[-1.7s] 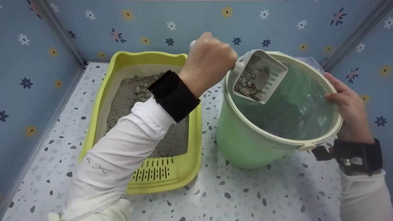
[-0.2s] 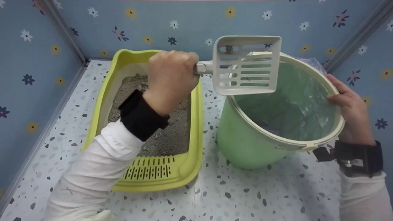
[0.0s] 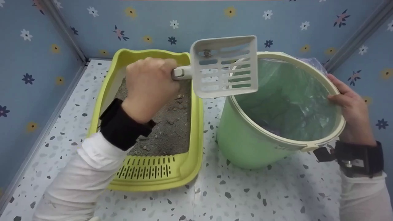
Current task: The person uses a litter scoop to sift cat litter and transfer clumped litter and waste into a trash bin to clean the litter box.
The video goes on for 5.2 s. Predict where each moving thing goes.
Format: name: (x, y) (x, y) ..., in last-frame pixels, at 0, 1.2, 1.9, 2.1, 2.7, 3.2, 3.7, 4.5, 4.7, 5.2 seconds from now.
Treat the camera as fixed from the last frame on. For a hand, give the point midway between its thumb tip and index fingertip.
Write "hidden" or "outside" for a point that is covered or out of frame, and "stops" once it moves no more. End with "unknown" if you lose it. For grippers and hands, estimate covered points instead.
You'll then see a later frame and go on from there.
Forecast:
white slotted litter scoop: (218, 68) (117, 133) (129, 134) (135, 131) (146, 124) (147, 121) (150, 119) (170, 109) (172, 106) (172, 98)
left hand: (162, 75) (91, 130) (101, 126) (107, 124) (120, 119) (118, 118) (124, 114) (149, 108) (151, 105) (153, 99)

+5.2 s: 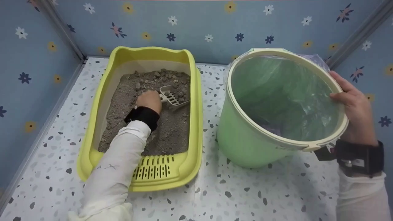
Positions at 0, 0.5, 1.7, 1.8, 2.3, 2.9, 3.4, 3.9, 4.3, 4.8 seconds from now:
white slotted litter scoop: (171, 96) (171, 89) (159, 69) (158, 67) (161, 70) (156, 80) (156, 88) (156, 89) (156, 92) (155, 85)
left hand: (151, 97) (152, 95) (140, 90) (140, 90) (139, 91) (125, 92) (126, 98) (126, 102) (128, 105) (124, 98)

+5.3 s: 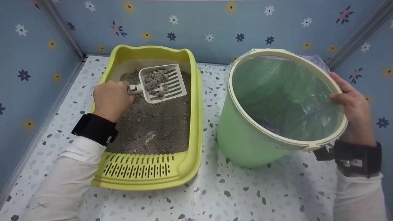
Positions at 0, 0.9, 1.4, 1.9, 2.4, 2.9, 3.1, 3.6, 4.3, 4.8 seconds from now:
white slotted litter scoop: (158, 84) (174, 71) (219, 61) (247, 67) (263, 82) (263, 91) (260, 82) (211, 68) (147, 88) (122, 115)
left hand: (125, 92) (135, 80) (170, 66) (196, 62) (216, 60) (216, 65) (201, 55) (156, 69) (114, 107) (90, 123)

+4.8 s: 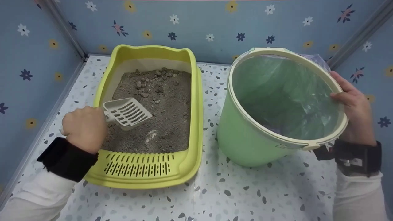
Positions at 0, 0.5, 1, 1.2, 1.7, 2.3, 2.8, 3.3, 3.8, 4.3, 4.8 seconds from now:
white slotted litter scoop: (125, 114) (123, 124) (132, 119) (132, 115) (139, 108) (143, 99) (142, 93) (144, 92) (144, 91) (153, 81) (154, 75)
left hand: (92, 121) (92, 122) (104, 111) (105, 108) (114, 101) (121, 95) (122, 93) (126, 97) (128, 98) (136, 95) (137, 91)

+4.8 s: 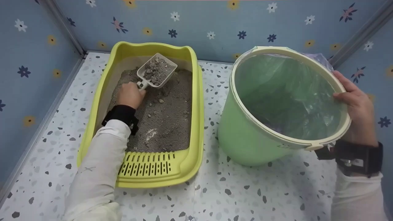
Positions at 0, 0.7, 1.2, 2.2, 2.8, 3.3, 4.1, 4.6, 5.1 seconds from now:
white slotted litter scoop: (155, 72) (152, 65) (152, 60) (155, 67) (155, 81) (158, 86) (158, 91) (158, 92) (159, 84)
left hand: (137, 89) (136, 86) (138, 84) (131, 84) (125, 86) (130, 90) (132, 101) (131, 102) (129, 90)

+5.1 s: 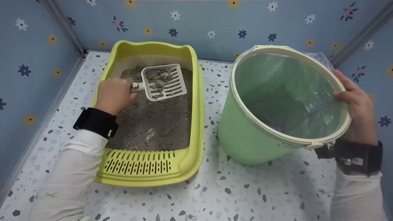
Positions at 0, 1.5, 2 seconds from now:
white slotted litter scoop: (160, 83) (172, 81) (203, 63)
left hand: (129, 89) (134, 86) (154, 67)

